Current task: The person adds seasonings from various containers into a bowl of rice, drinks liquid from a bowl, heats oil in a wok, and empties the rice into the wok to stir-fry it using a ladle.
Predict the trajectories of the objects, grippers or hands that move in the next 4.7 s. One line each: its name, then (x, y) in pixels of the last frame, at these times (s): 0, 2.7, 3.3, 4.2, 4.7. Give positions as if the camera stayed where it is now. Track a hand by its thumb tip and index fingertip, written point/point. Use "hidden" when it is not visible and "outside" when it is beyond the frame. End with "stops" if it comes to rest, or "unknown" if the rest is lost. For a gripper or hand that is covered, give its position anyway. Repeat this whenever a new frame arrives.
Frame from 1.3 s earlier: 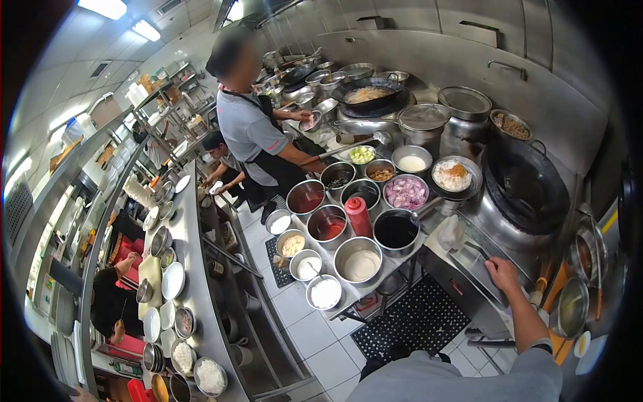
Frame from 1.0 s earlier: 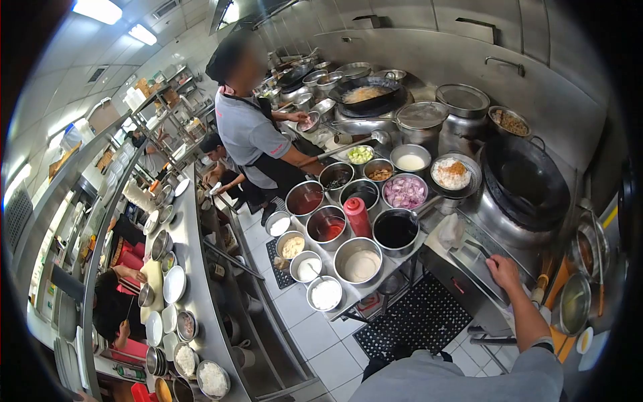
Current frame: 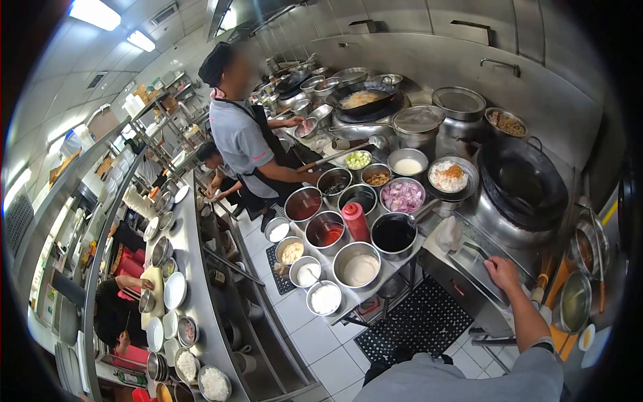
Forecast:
right hand: (487, 263)/(491, 262) (584, 348)/(581, 350) unknown

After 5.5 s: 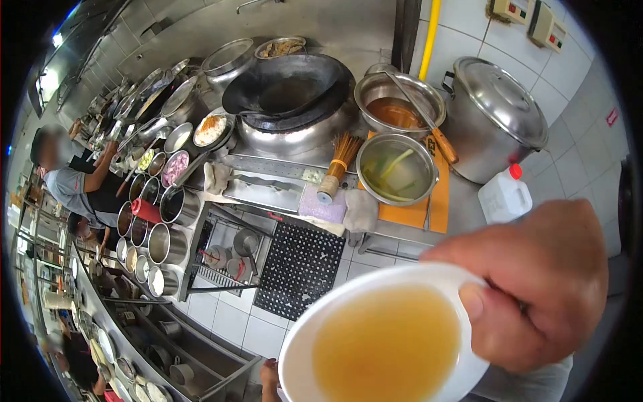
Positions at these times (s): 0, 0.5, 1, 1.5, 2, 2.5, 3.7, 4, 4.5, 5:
small white bowl of broth: (384, 340) (401, 307) (414, 333) (414, 341) (419, 356) (409, 348) (365, 282) (362, 281) (367, 282) (394, 338)
small red berry: hidden (385, 330) (398, 367) hidden hidden hidden (358, 318) (360, 314) (359, 356) hidden
left hand: (278, 363)/(274, 360) (279, 366)/(274, 363) (282, 365)/(279, 362) (282, 366)/(277, 364) (282, 365)/(278, 364) (283, 364)/(279, 363) (365, 348)/(353, 303) (364, 342)/(355, 309) (353, 357)/(351, 343) (262, 335)/(259, 332)
right hand: (469, 290)/(434, 266) (475, 247)/(452, 238) (492, 290)/(472, 259) (501, 297)/(476, 269) (504, 299)/(480, 269) (487, 291)/(462, 270) (406, 248)/(415, 248) (405, 248)/(409, 247) (416, 246)/(406, 244) (467, 286)/(442, 261)

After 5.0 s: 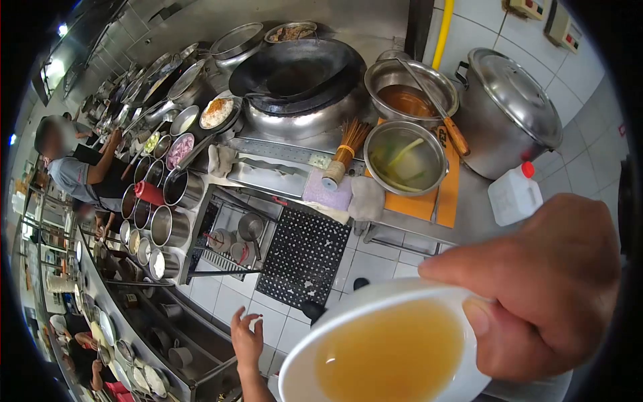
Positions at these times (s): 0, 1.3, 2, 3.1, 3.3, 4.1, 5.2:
small white bowl of broth: (386, 348) (458, 291) (474, 203) (471, 192) stops
long steel ladle with wooden handle: (432, 100) (432, 100) (432, 100) (414, 88) (416, 85) (290, 59) (271, 57)
folded beige cloth: (221, 161) (221, 161) (221, 161) (221, 161) (221, 161) (223, 154) (182, 156)
left hand: (259, 323)/(256, 319) (288, 339)/(292, 348) (315, 333)/(315, 333) (211, 233)/(212, 227) (204, 187)/(202, 182) (224, 160)/(220, 157) (169, 155)/(194, 150)
right hand: (476, 295)/(450, 263) (517, 240)/(497, 227) (489, 213)/(485, 215) (449, 127)/(459, 118) (448, 125)/(454, 122) (312, 100)/(321, 90) (286, 100)/(300, 89)

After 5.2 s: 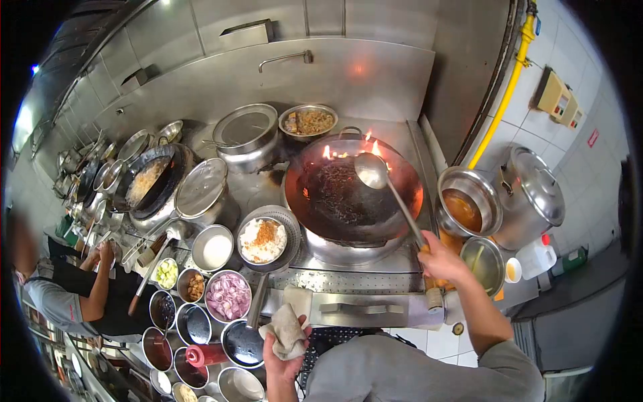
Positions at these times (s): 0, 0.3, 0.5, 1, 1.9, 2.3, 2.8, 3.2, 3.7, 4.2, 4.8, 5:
long steel ladle with wooden handle: (402, 207) (389, 222) (399, 206) (393, 204) (383, 213) (403, 225) (402, 228) (410, 222) (416, 220) (416, 216) (407, 226) (387, 209)
folded beige cloth: (285, 331) (286, 332) (288, 335) (287, 334) (283, 333) (274, 343) (281, 341) (274, 346) (272, 345) (276, 342) (275, 345) (289, 334)
left hand: (263, 332)/(286, 314) (263, 335)/(286, 314) (267, 341)/(288, 319) (277, 337)/(290, 322) (278, 338)/(281, 323) (272, 348)/(271, 330) (281, 347)/(278, 327) (274, 351)/(269, 333) (270, 348)/(267, 335) (273, 344)/(270, 329) (274, 345)/(270, 331) (286, 337)/(281, 323)
right hand: (420, 257)/(420, 238) (416, 254)/(410, 244) (414, 252)/(417, 230) (407, 252)/(407, 233) (412, 253)/(405, 240) (429, 265)/(423, 249) (430, 263)/(422, 249) (435, 266)/(432, 244) (436, 265)/(434, 247) (437, 266)/(438, 245) (427, 270)/(422, 253) (404, 249)/(400, 235)

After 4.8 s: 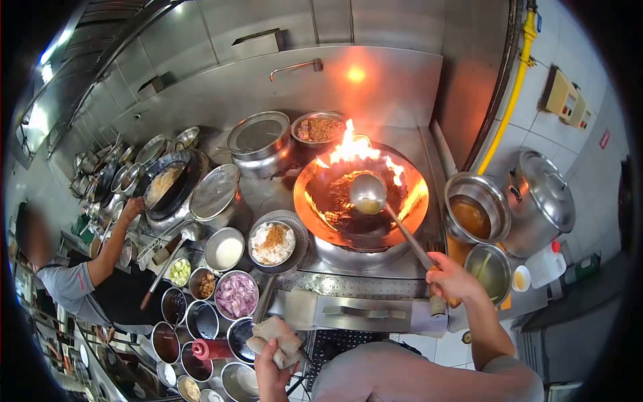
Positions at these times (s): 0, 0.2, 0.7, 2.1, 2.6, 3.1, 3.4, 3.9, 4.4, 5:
long steel ladle with wooden handle: (406, 232) (388, 215) (389, 213) (396, 224) (398, 225) (392, 223) (413, 221) (411, 219) (419, 203) (437, 202)
folded beige cloth: (275, 342) (288, 332) (289, 330) (291, 334) (285, 330) (279, 331) (274, 337) (292, 326) (314, 314) (318, 313)
left hand: (273, 342)/(272, 329) (285, 334)/(283, 321) (288, 332)/(284, 316) (289, 335)/(283, 320) (281, 331)/(278, 319) (278, 333)/(274, 320) (272, 339)/(267, 326) (280, 323)/(287, 313) (304, 309)/(316, 305) (312, 307)/(324, 304)
right hand: (427, 276)/(424, 259) (405, 254)/(403, 241) (409, 252)/(405, 239) (425, 256)/(419, 246) (424, 259)/(417, 249) (420, 256)/(413, 247) (430, 270)/(432, 250) (431, 266)/(431, 247) (442, 262)/(445, 235) (457, 267)/(461, 240)

